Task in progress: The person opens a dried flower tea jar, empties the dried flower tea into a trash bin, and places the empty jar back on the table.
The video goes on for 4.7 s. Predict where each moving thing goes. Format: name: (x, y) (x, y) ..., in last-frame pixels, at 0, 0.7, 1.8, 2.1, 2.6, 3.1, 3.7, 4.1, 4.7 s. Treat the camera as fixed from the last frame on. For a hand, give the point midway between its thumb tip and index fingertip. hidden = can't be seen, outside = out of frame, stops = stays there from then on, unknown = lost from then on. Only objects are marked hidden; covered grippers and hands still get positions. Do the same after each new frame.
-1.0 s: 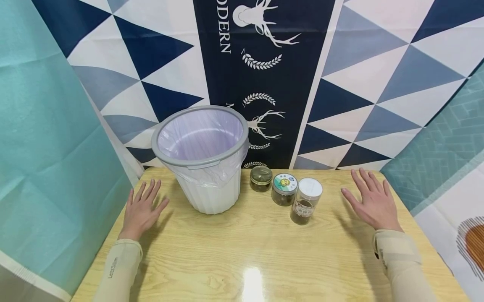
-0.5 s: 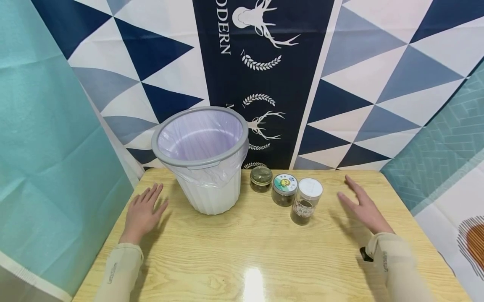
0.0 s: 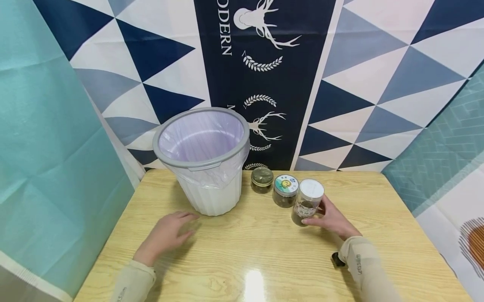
clear jar with floral label: (306, 206) (296, 207) (273, 205) (268, 206) (266, 211) (268, 214) (269, 211) (272, 205) (273, 205)
round white jar lid: (312, 189) (296, 191) (258, 193) (252, 196) (252, 202) (253, 201) (254, 198) stops
left hand: (204, 222) (231, 225) (254, 203) (263, 199) (268, 198) (269, 200) (266, 196) (271, 192) (272, 196)
right hand: (315, 205) (296, 211) (280, 212) (278, 213) (274, 217) (275, 220) (279, 216) (282, 208) (285, 210)

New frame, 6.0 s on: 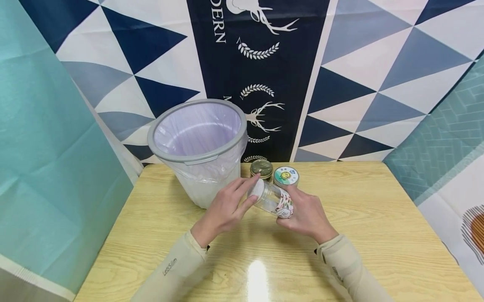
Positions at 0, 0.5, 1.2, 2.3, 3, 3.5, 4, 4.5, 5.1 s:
clear jar with floral label: (275, 200) (275, 199) (276, 200) (274, 202) (274, 201) (273, 201) (275, 198) (278, 190) (284, 184)
round white jar lid: (256, 190) (257, 191) (257, 191) (254, 193) (254, 192) (253, 190) (249, 188) (245, 195) (235, 211)
left hand: (267, 186) (269, 187) (270, 187) (275, 186) (275, 190) (270, 184) (265, 182) (261, 195) (248, 213)
right hand: (287, 202) (286, 201) (288, 202) (286, 205) (286, 204) (285, 206) (287, 202) (291, 196) (294, 192)

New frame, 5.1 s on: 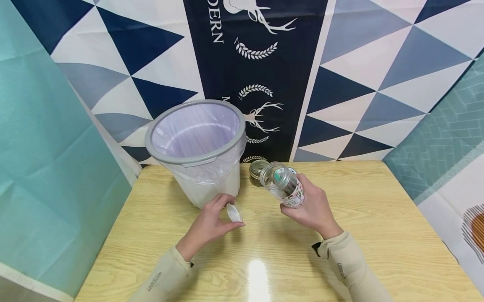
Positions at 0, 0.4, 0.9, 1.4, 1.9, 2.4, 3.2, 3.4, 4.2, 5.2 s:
clear jar with floral label: (284, 185) (284, 185) (285, 185) (286, 185) (286, 180) (287, 152) (295, 155) (295, 149) (252, 94) (232, 85)
round white jar lid: (234, 213) (227, 219) (225, 226) stops
left hand: (248, 214) (238, 220) (236, 227) (236, 227) (241, 224) (175, 139) (158, 129) stops
right hand: (294, 193) (294, 193) (294, 193) (295, 193) (295, 189) (297, 163) (304, 164) (305, 158) (272, 104) (256, 85)

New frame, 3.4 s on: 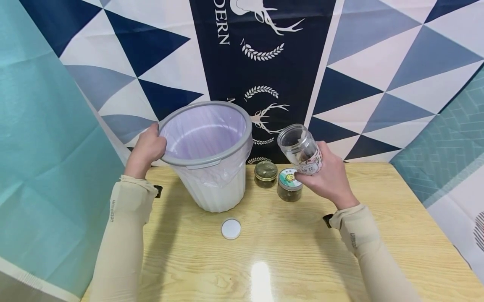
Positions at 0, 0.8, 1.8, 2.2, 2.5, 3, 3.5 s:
clear jar with floral label: (302, 151) (258, 95) (238, 87) (236, 86) (235, 86) stops
right hand: (312, 160) (279, 105) (262, 86) (261, 78) (259, 76) (258, 72) (256, 70)

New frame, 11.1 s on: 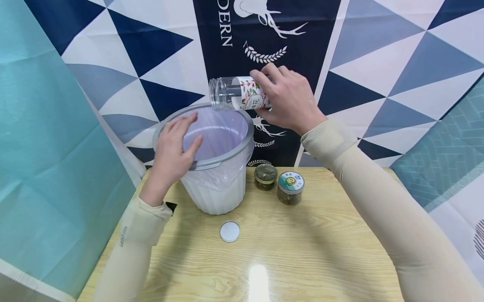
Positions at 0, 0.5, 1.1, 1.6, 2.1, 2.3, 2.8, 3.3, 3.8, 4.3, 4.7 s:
clear jar with floral label: (240, 93) (238, 104) (253, 131) (261, 160) (254, 173) (250, 177) (234, 191) (220, 200) (208, 207) (201, 213) (195, 217)
left hand: (205, 124) (231, 133) (251, 155) (257, 179) (249, 193) (245, 197) (230, 209) (216, 216) (208, 220) (202, 223) (198, 226)
right hand: (262, 90) (256, 112) (263, 141) (265, 168) (257, 182) (253, 186) (241, 198) (227, 207) (217, 212) (208, 216) (203, 220)

